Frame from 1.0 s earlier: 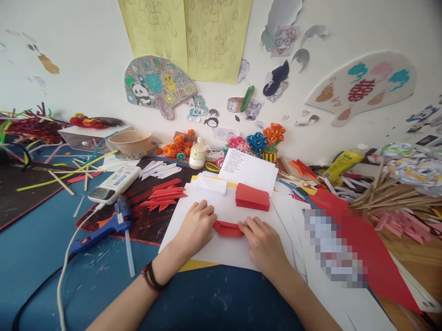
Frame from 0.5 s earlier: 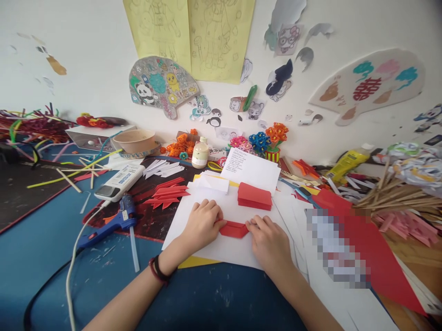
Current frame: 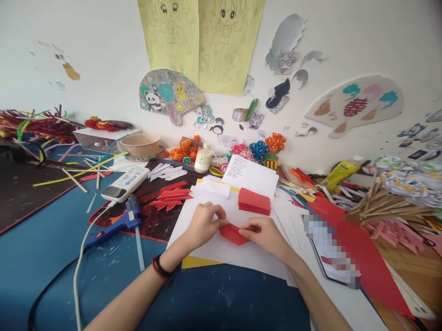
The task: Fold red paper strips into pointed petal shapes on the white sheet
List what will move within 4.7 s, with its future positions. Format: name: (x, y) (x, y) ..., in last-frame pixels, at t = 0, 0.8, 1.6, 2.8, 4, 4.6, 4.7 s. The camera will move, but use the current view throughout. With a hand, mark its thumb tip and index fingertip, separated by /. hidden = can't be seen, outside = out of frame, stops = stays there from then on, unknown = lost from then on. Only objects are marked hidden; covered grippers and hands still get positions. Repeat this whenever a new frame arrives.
narrow folded red paper petal: (233, 234) (229, 210) (231, 225) (232, 228) (234, 231) stops
left hand: (226, 220)/(224, 222) (231, 214)/(221, 223) (226, 225)/(220, 228) (224, 221)/(226, 224) (227, 228)/(226, 229) stops
right hand: (239, 230)/(241, 234) (233, 222)/(232, 229) (238, 225)/(243, 230) (237, 226)/(238, 224) (241, 228)/(242, 237) (241, 230)/(238, 238) (241, 231)/(238, 238)

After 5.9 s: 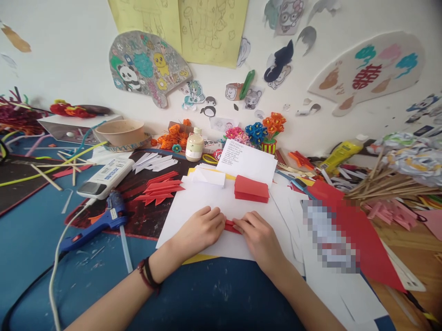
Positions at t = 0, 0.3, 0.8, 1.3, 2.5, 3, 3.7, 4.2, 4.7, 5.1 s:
narrow folded red paper petal: (230, 226) (230, 226) (232, 226) (231, 226) (225, 225) (228, 226) (224, 218) (228, 222) stops
left hand: (222, 224)/(221, 225) (222, 225)/(219, 227) (221, 225)/(220, 226) (223, 227)/(223, 225) (214, 220)/(211, 225) (220, 218)/(221, 216) (217, 212)/(216, 214) (221, 221)/(213, 224) (218, 219)/(213, 224) (217, 220)/(212, 226)
right hand: (240, 223)/(232, 223) (240, 225)/(236, 230) (242, 225)/(237, 227) (241, 224)/(237, 229) (237, 238)/(229, 225) (244, 232)/(237, 224) (232, 214)/(233, 217) (243, 220)/(238, 227) (245, 221)/(241, 225) (248, 222)/(240, 225)

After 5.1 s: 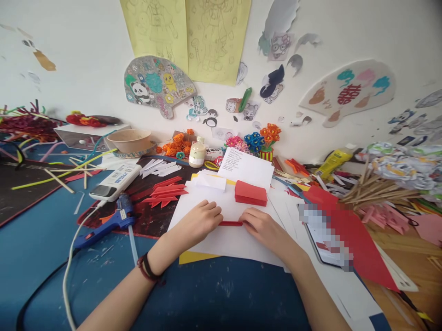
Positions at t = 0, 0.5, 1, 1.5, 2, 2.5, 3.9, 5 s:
narrow folded red paper petal: (231, 223) (229, 225) (230, 222) (231, 224) (234, 219) (231, 225) (178, 193) (178, 193)
left hand: (220, 220)/(215, 226) (217, 230)/(216, 233) (224, 223)/(220, 227) (227, 221)/(225, 229) (220, 209)/(216, 213) (228, 219)/(225, 227) (230, 197)/(230, 197) (248, 188)/(245, 192)
right hand: (248, 222)/(241, 226) (240, 226)/(237, 230) (237, 223)/(233, 226) (236, 221)/(236, 229) (248, 218)/(248, 224) (237, 223)/(240, 231) (246, 217)/(239, 216) (246, 220)/(238, 220)

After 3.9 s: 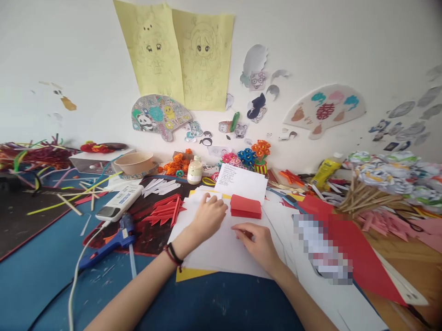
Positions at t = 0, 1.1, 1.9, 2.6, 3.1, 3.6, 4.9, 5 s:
red paper rectangle: (246, 204) (247, 205) (231, 241) (225, 240) (223, 239) (223, 236) (224, 232) (224, 232)
left hand: (225, 211)/(225, 212) (242, 202)/(240, 205) (216, 236)/(214, 241) (211, 240)/(208, 246) (211, 242)/(210, 245) (213, 237)/(215, 241) (222, 249)/(228, 241) (222, 249)/(228, 241)
right hand: (239, 230)/(233, 229) (240, 233)/(232, 233) (233, 242)/(233, 244) (245, 209)/(242, 199) (227, 252)/(227, 240) (234, 234)/(232, 240) (238, 255)/(227, 240) (238, 254)/(228, 239)

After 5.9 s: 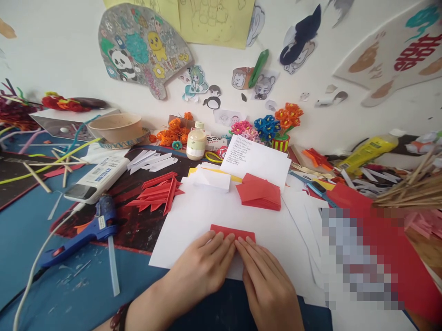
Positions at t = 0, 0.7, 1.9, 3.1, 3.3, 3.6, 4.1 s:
red paper rectangle: (233, 234) (232, 235) (231, 239) (232, 239) (231, 239) (236, 241) (240, 210)
left hand: (229, 257)/(237, 244) (225, 256)/(237, 243) (216, 246)/(213, 257) (215, 247)/(219, 251) (200, 237)/(197, 247) (225, 245)/(226, 238) (229, 215)/(227, 229)
right hand: (253, 265)/(237, 245) (256, 265)/(239, 244) (253, 267)/(229, 243) (283, 280)/(257, 252) (284, 280)/(258, 253) (279, 277)/(257, 252) (252, 234)/(245, 218)

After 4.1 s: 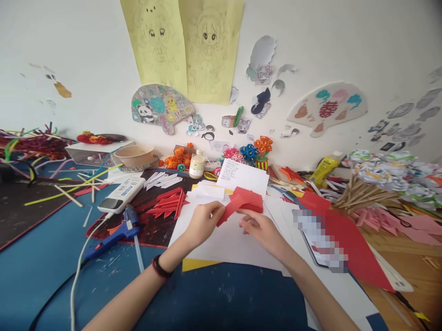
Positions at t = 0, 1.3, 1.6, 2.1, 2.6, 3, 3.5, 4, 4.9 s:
red paper rectangle: (231, 206) (224, 222) (226, 229) (224, 233) stops
left hand: (224, 208)/(224, 220) (218, 207)/(220, 212) (220, 214)/(216, 220) (215, 215)/(213, 221) (217, 219)/(219, 219) (216, 221)/(218, 221) (216, 222)/(218, 225) (214, 223)/(219, 222) (211, 227)/(222, 216)
right hand: (240, 220)/(236, 213) (225, 215)/(226, 223) (225, 218)/(239, 227) (230, 219)/(230, 222) (230, 219)/(226, 216) (229, 219)/(226, 215) (230, 218)/(225, 214) (230, 218)/(226, 214) (232, 217)/(226, 209)

